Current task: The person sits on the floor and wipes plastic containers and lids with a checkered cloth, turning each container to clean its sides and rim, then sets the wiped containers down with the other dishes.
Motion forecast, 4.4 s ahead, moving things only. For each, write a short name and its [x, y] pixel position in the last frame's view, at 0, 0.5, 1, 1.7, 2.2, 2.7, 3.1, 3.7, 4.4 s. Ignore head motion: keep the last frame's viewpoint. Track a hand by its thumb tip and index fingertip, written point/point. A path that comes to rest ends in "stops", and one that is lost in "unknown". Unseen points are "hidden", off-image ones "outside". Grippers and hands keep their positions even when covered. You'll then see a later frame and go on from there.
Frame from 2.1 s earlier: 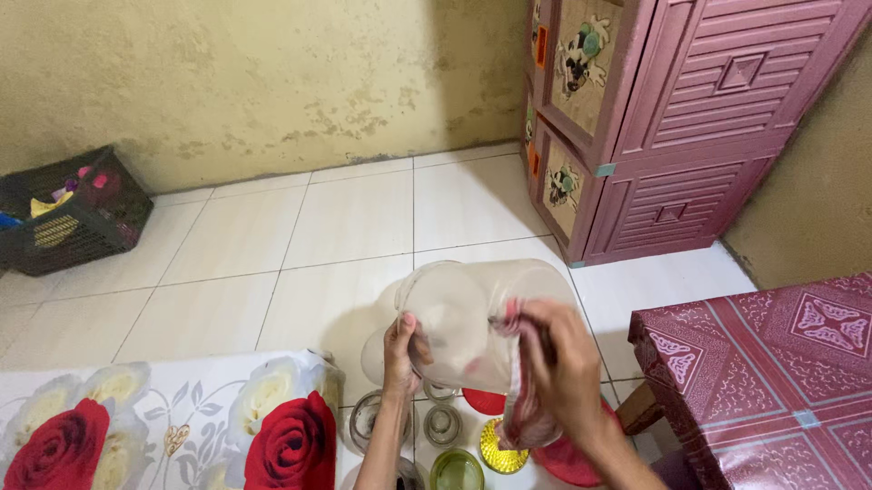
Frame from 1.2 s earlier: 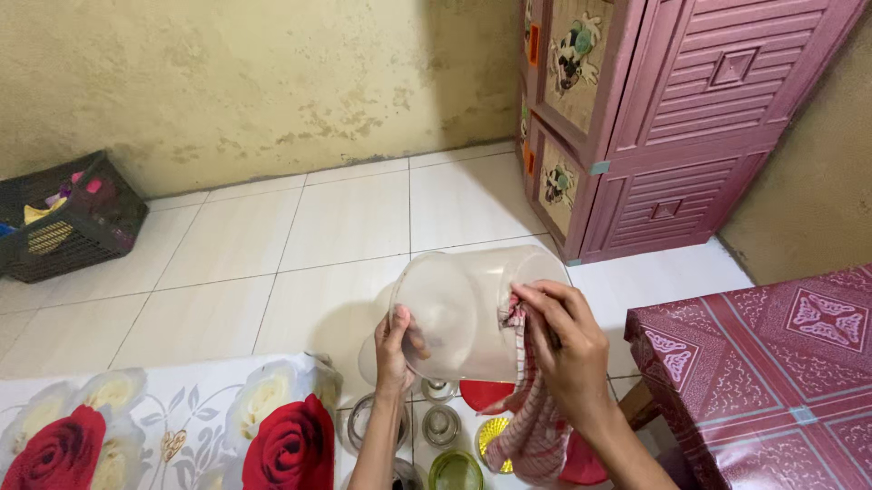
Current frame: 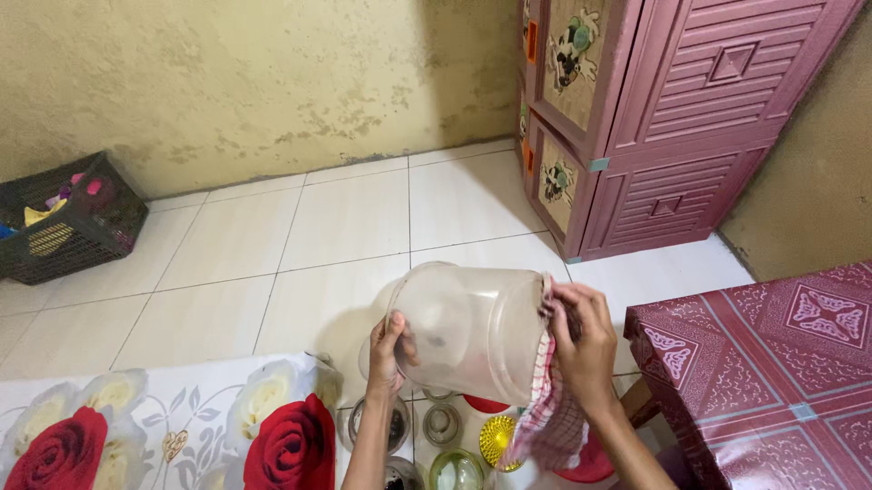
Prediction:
clear yellowish plastic container: [473, 331] [476, 336] [477, 322] [485, 306] [491, 307] [486, 317] [490, 308] [490, 314] [496, 307]
red and white checkered cloth: [545, 402] [534, 385] [524, 398] [536, 398] [544, 369] [542, 364] [518, 267] [526, 405] [544, 393]
left hand: [399, 311]/[407, 325] [412, 311]/[417, 328] [401, 307]/[409, 324] [415, 303]/[425, 317] [496, 340]/[492, 339] [523, 376]/[501, 367] [524, 378]/[520, 347] [470, 321]/[490, 293] [501, 353]/[503, 338]
right hand: [557, 312]/[557, 292] [540, 318]/[538, 300] [532, 381]/[532, 365] [559, 346]/[567, 324] [543, 274]/[538, 253] [546, 264]/[531, 253] [524, 316]/[526, 270] [531, 307]/[522, 269] [507, 293]/[488, 265]

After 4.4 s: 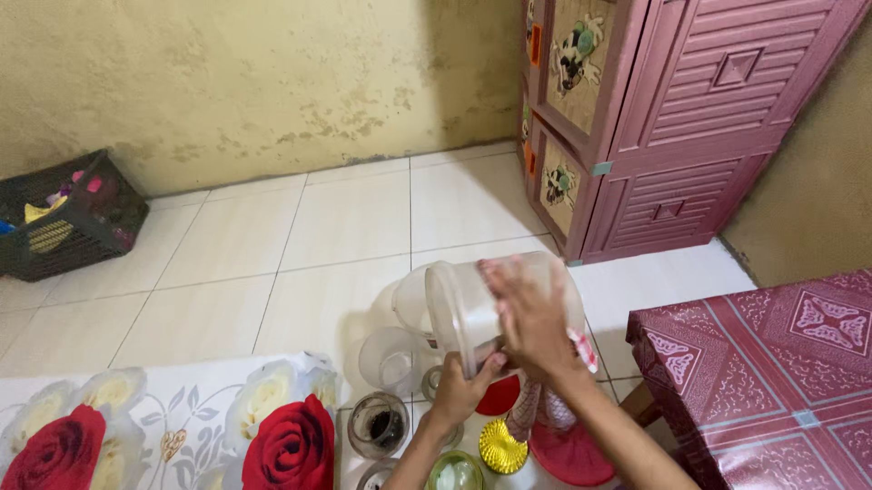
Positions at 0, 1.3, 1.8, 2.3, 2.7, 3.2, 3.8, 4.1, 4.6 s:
clear yellowish plastic container: [497, 310] [492, 301] [498, 299] [500, 340] [503, 347] [546, 368] [545, 334] [523, 316] [552, 336]
red and white checkered cloth: [545, 397] [536, 372] [506, 415] [553, 400] [568, 372] [594, 383] [590, 374] [568, 362] [606, 381]
left hand: [502, 356]/[504, 341] [470, 330]/[489, 315] [437, 305]/[451, 285] [485, 329]/[464, 286] [458, 313]/[464, 287] [508, 341]/[516, 308] [498, 327]/[499, 297] [475, 300]/[465, 281] [495, 304]/[492, 291]
right hand: [508, 296]/[489, 268] [565, 296]/[582, 258] [513, 383]/[528, 358] [537, 330]/[549, 314] [570, 308]/[577, 292] [479, 340]/[473, 331] [483, 349]/[476, 334] [501, 389]/[483, 368] [508, 315]/[509, 294]

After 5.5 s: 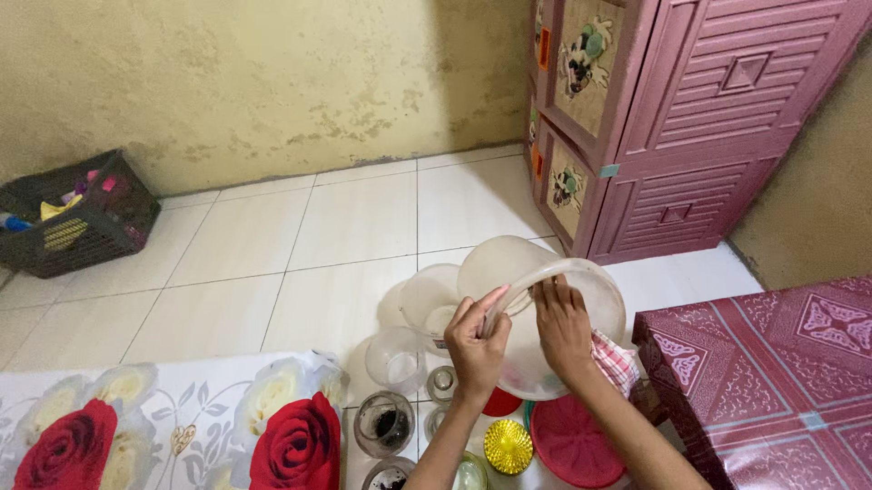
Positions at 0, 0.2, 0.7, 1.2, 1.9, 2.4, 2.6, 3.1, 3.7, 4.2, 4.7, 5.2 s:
clear yellowish plastic container: [542, 316] [559, 318] [563, 318] [527, 295] [544, 260] [560, 288] [562, 288] [564, 294] [567, 301] stops
translucent plastic container with sticker: [433, 302] [433, 302] [433, 302] [433, 302] [433, 302] [433, 302] [433, 302] [433, 302] [444, 298] [441, 284] [466, 354] [482, 356]
red and white checkered cloth: [613, 362] [611, 366] [619, 361] [583, 361] [603, 450] [579, 453] [579, 463] [579, 465] [577, 464] [569, 464] [494, 437] [476, 404]
left hand: [502, 317]/[502, 285] [517, 325]/[516, 294] [518, 331]/[517, 302] [479, 304]/[475, 286] [498, 273]/[481, 253] [522, 283]/[501, 268] [525, 285]/[504, 270] [528, 287]/[508, 282] [468, 333]/[467, 321] [439, 291]/[434, 280] [456, 387]/[455, 379] [469, 394]/[464, 399]
right hand: [536, 316]/[534, 285] [513, 325]/[514, 313] [549, 293]/[552, 285] [502, 375]/[493, 351] [616, 426]/[607, 406] [600, 436]/[599, 418] [602, 441]/[601, 423] [600, 444]/[596, 427] [598, 438]/[595, 422] [588, 435]/[598, 412] [497, 357]/[486, 330] [481, 379]/[479, 334]

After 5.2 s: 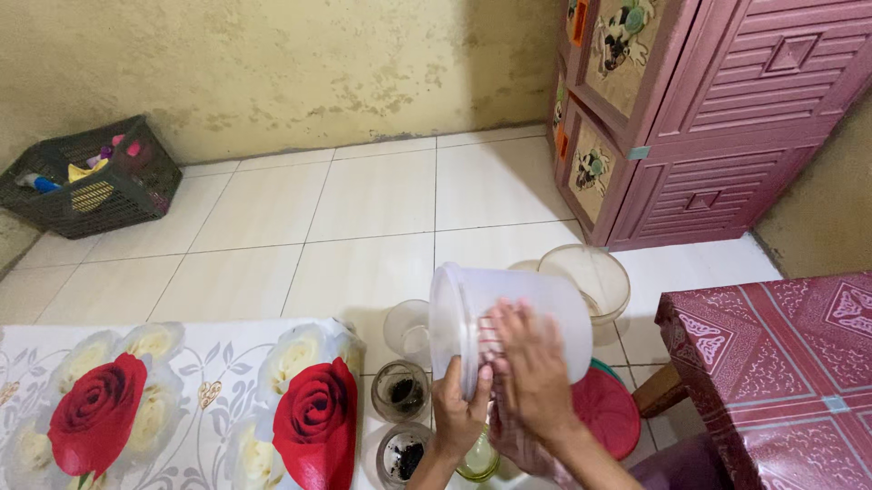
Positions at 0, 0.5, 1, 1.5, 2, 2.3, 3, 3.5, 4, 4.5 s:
translucent plastic container with sticker: [507, 327] [505, 314] [505, 312] [506, 317] [504, 305] [496, 316] [518, 307] [529, 319] [521, 319] [519, 327]
red and white checkered cloth: [496, 374] [476, 329] [481, 345] [577, 407] [478, 328] [528, 396] [533, 396] [566, 414] [534, 320] [576, 415]
left hand: [486, 366]/[480, 371] [465, 345]/[467, 344] [456, 336]/[463, 327] [472, 349]/[473, 349] [465, 334]/[464, 325] [435, 333]/[441, 322] [480, 341]/[482, 330] [519, 367]/[513, 361] [527, 372]/[514, 366] [542, 407]/[550, 379]
right hand: [502, 351]/[501, 308] [487, 349]/[489, 307] [489, 355]/[489, 315] [488, 351]/[483, 308] [494, 343]/[490, 303] [547, 322]/[564, 284] [535, 336]/[537, 296] [544, 305]/[530, 270] [545, 335]/[538, 301] [549, 318]/[570, 283]

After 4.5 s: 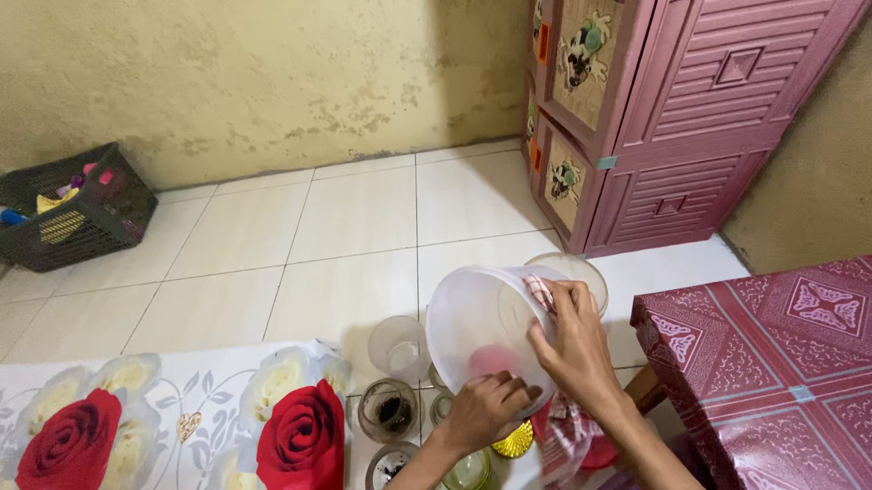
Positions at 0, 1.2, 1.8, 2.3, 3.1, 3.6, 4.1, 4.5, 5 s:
translucent plastic container with sticker: [501, 338] [491, 322] [500, 329] [492, 318] [495, 322] [490, 336] [487, 332] [500, 334] [496, 323]
red and white checkered cloth: [563, 422] [542, 376] [591, 358] [526, 402] [570, 365] [567, 400] [531, 390] [536, 297] [506, 408]
left hand: [529, 417]/[536, 388] [486, 359]/[499, 334] [488, 350]/[499, 352] [494, 353]/[503, 339] [488, 367]/[494, 363] [499, 398]/[501, 381] [506, 394]/[495, 397] [527, 420]/[523, 388] [454, 342]/[463, 307]
right hand: [531, 327]/[549, 291] [548, 271]/[536, 249] [503, 302]/[494, 267] [542, 266]/[533, 251] [496, 327]/[489, 287] [519, 281]/[505, 259] [557, 310]/[547, 283] [523, 344]/[526, 287] [518, 386]/[510, 344]

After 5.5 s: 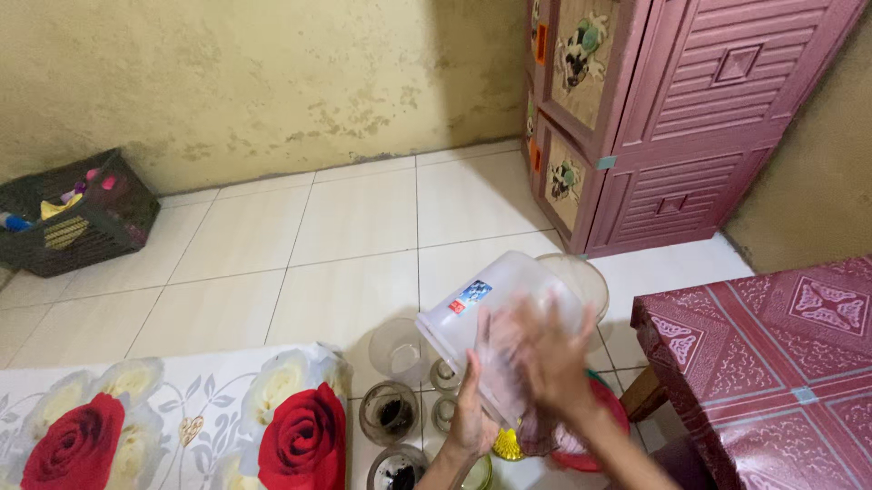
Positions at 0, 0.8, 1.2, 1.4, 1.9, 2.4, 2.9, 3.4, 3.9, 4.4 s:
translucent plastic container with sticker: [499, 331] [516, 322] [510, 319] [497, 329] [500, 322] [507, 326] [516, 330] [517, 328] [519, 323] [525, 323]
red and white checkered cloth: [525, 402] [586, 401] [585, 367] [545, 391] [550, 384] [549, 401] [546, 436] [541, 440] [589, 381] [581, 384]
left hand: [467, 348]/[493, 316] [469, 351]/[510, 325] [514, 391]/[521, 355] [516, 407]/[514, 351] [514, 395]/[509, 344] [513, 365]/[501, 314] [468, 337]/[490, 305] [471, 342]/[495, 307] [515, 380]/[506, 340] [527, 410]/[530, 372]
right hand: [524, 346]/[520, 303] [504, 369]/[491, 334] [515, 334]/[495, 304] [550, 293]/[529, 272] [549, 285]/[539, 261] [572, 308]/[574, 273] [576, 326]/[565, 300] [540, 343]/[536, 306] [513, 353]/[502, 318] [507, 349]/[488, 320]

